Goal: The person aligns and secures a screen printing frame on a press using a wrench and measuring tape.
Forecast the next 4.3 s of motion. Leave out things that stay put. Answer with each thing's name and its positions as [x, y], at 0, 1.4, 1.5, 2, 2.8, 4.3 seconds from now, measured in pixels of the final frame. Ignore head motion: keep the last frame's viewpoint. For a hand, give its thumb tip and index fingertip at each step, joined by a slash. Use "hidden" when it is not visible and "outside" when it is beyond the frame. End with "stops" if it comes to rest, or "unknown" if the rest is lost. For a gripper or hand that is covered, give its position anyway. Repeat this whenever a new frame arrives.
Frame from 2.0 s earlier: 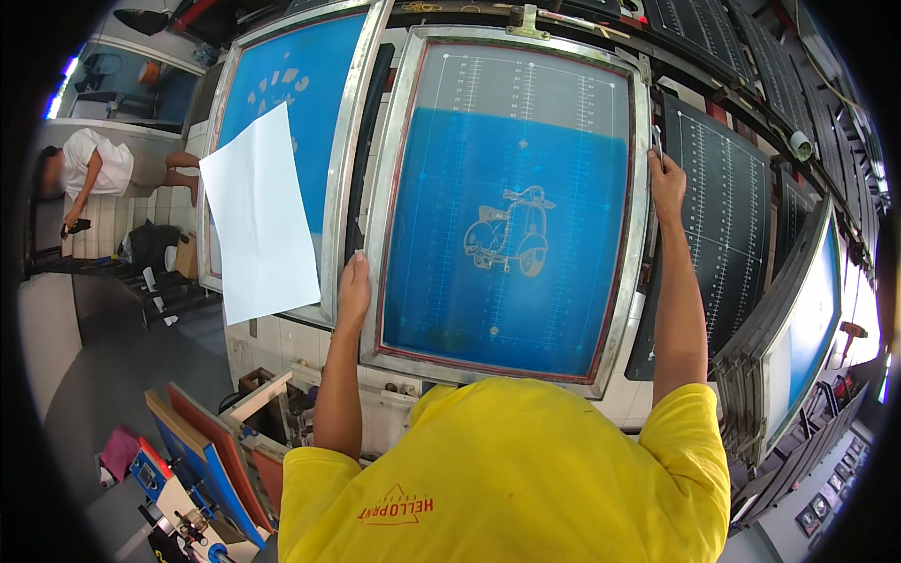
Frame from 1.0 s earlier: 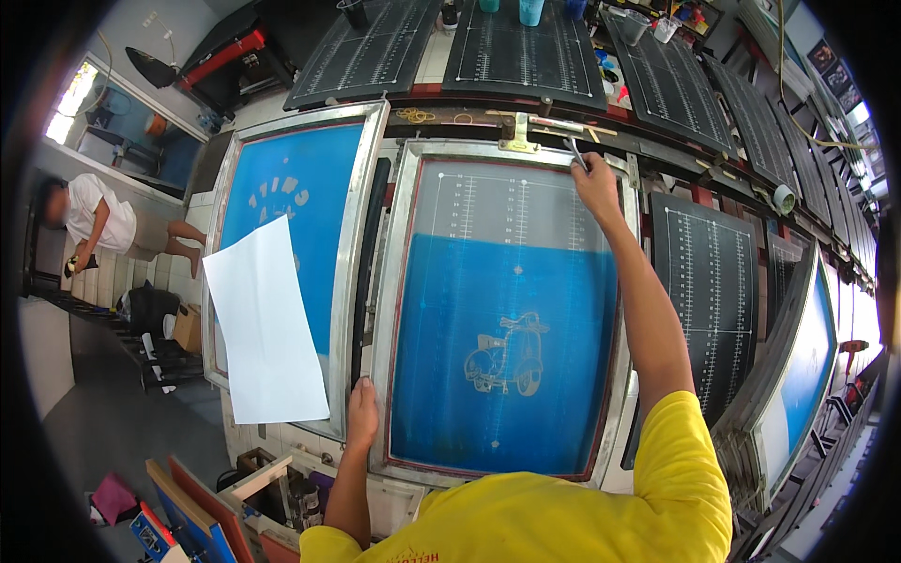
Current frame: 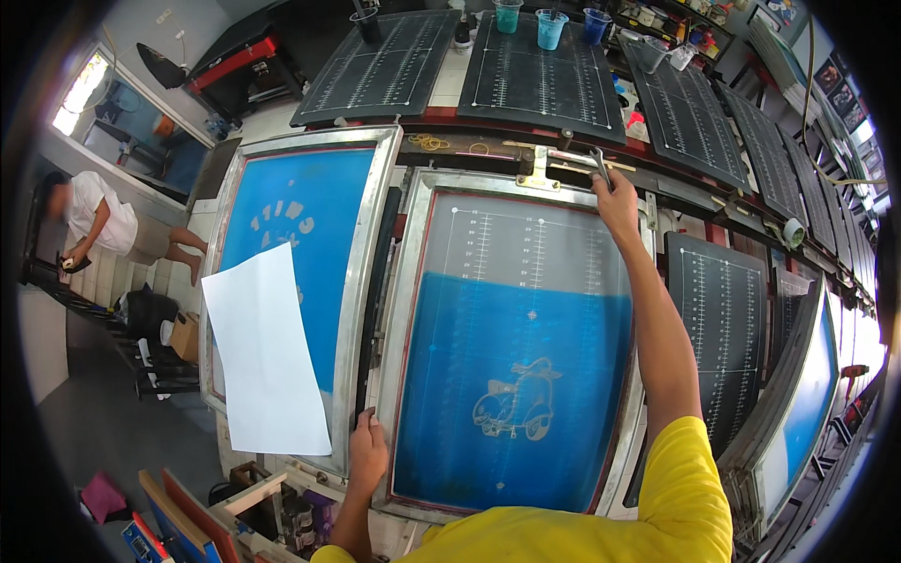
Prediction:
silver combination wrench: [604, 170] [701, 287] [701, 287] [702, 287] [702, 287] [637, 231]
left hand: [376, 420]/[375, 413] [423, 169]/[419, 169] [422, 170]/[418, 170] [425, 172]/[421, 172] [421, 165]/[420, 168] [414, 165]/[418, 173]
right hand: [595, 177]/[598, 177] [691, 292]/[686, 288] [691, 292]/[686, 288] [692, 291]/[687, 288] [691, 292]/[685, 290] [627, 230]/[620, 234]

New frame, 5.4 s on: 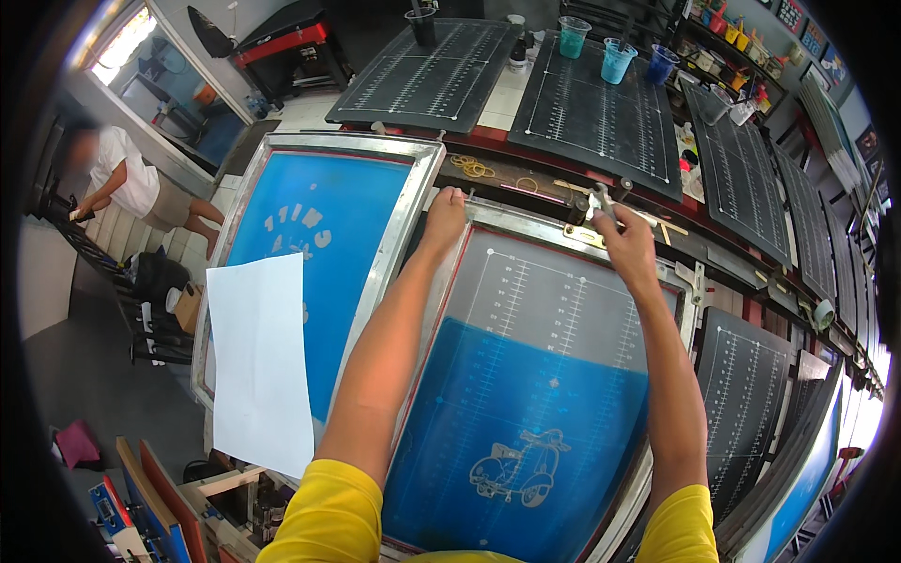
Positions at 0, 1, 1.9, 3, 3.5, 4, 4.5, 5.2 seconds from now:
silver combination wrench: [607, 208] [502, 196] [497, 196] [506, 198] [513, 188] [641, 225] [634, 281] [618, 267]
right hand: [595, 214]/[598, 219] [498, 178]/[486, 183] [502, 177]/[489, 182] [502, 180]/[488, 187] [517, 198]/[517, 191] [642, 238]/[639, 233] [637, 291]/[637, 281] [621, 275]/[618, 264]

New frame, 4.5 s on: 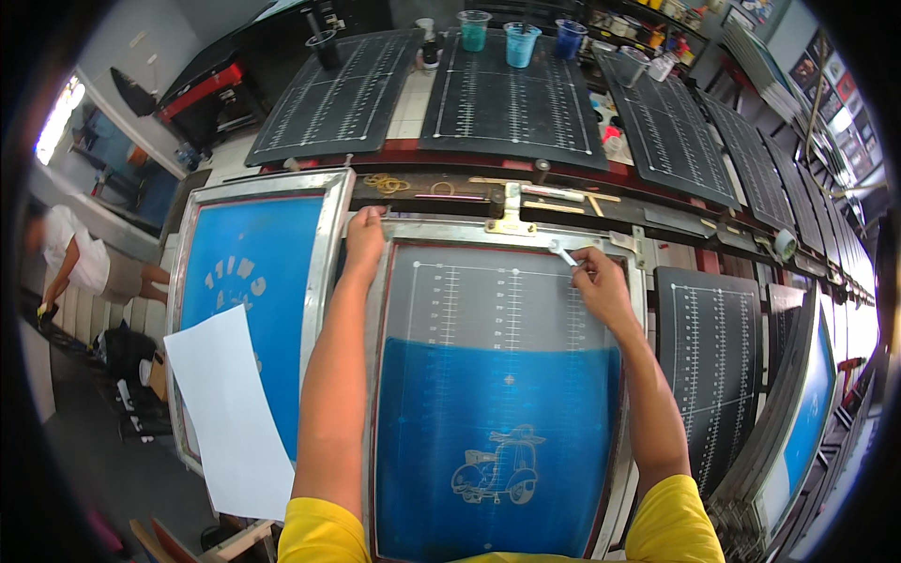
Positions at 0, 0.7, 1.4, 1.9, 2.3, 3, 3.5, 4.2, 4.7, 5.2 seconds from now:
silver combination wrench: [572, 260] [551, 250] [529, 237] [441, 202] [409, 213] stops
right hand: [577, 269]/[575, 259] [555, 257]/[551, 247] [531, 246]/[528, 235] [448, 210]/[442, 198] [426, 211]/[418, 206] [416, 215]/[410, 209] [428, 206]/[419, 202] [428, 214]/[422, 208] [425, 212]/[422, 208] [418, 204]/[414, 203]

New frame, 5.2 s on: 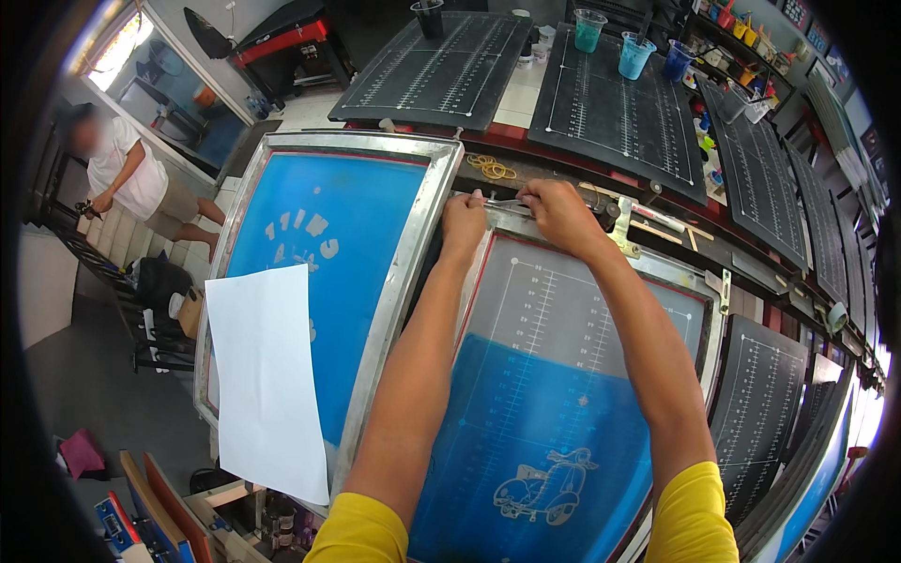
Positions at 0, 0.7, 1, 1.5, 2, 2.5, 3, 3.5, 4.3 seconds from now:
silver combination wrench: [512, 203] [511, 203] [509, 203] [507, 203] [521, 187] [667, 305] [671, 307] [655, 281] [651, 270]
left hand: [478, 189]/[483, 204] [479, 192]/[484, 206] [481, 191]/[485, 207] [481, 191]/[484, 209] [478, 192]/[483, 207] [484, 192]/[480, 198] [594, 253]/[588, 227] stops
right hand: [528, 197]/[522, 195] [561, 162]/[553, 194] [559, 162]/[549, 195] [544, 152]/[538, 187] [558, 138]/[553, 172] [716, 277]/[704, 260] [692, 330]/[677, 318] [669, 291]/[658, 284] [668, 284]/[658, 278]

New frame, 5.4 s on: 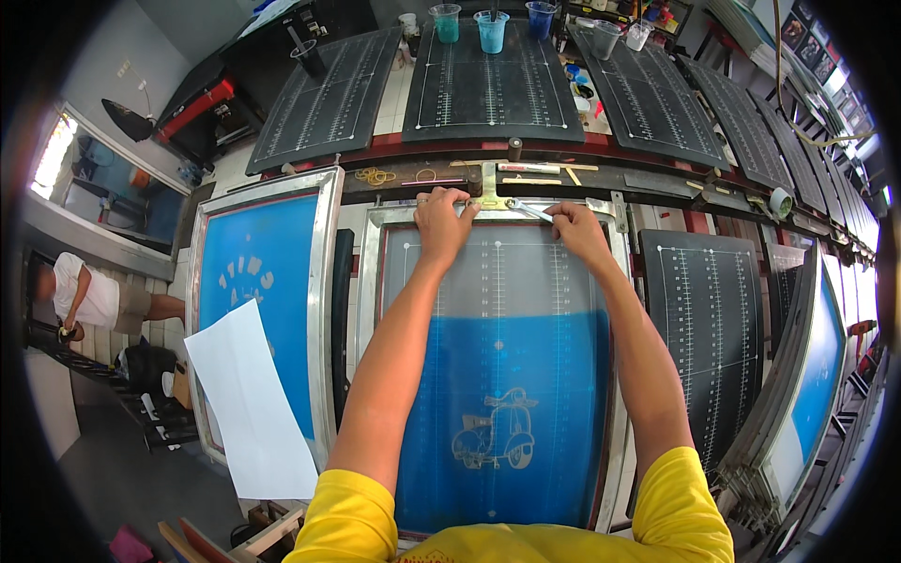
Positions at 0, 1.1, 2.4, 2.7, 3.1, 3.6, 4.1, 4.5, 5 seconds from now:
silver combination wrench: [538, 213] [536, 220] [507, 201] [510, 198] [518, 192] [516, 186] [515, 190] [549, 205] [536, 215]
right hand: [558, 219]/[547, 217] [537, 237]/[540, 230] [510, 207]/[517, 200] [513, 207]/[519, 197] [521, 201]/[530, 191] [519, 195]/[529, 188] [521, 198]/[531, 191] [554, 212]/[557, 208] [540, 221]/[546, 218]

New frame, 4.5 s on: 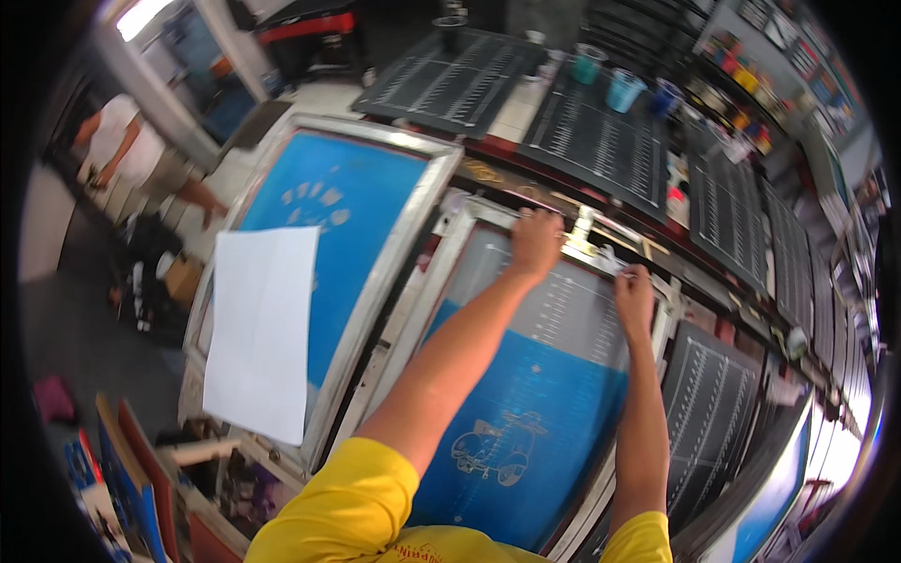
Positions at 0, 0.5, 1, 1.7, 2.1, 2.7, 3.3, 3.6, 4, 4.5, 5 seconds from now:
silver combination wrench: [618, 267] [606, 272] [609, 265] [592, 275] [580, 272] [572, 264] [542, 262] [564, 266] [569, 258] [565, 263] [580, 276]
left hand: [561, 237]/[555, 231] [559, 242]/[552, 232] [558, 241]/[552, 232] [558, 241]/[551, 230] [558, 242]/[552, 230] [549, 253]/[554, 231] [540, 240]/[551, 230] [553, 231]/[551, 230] [560, 230]/[554, 233] [566, 234]/[559, 229] [551, 251]/[554, 229]
right hand: [620, 275]/[623, 273] [607, 278]/[612, 278] [612, 274]/[615, 270] [597, 288]/[586, 287] [575, 282]/[565, 280] [579, 272]/[567, 277] [540, 267]/[529, 271] [567, 280]/[554, 283] [588, 264]/[575, 267] [567, 264]/[555, 273] [586, 290]/[572, 293]

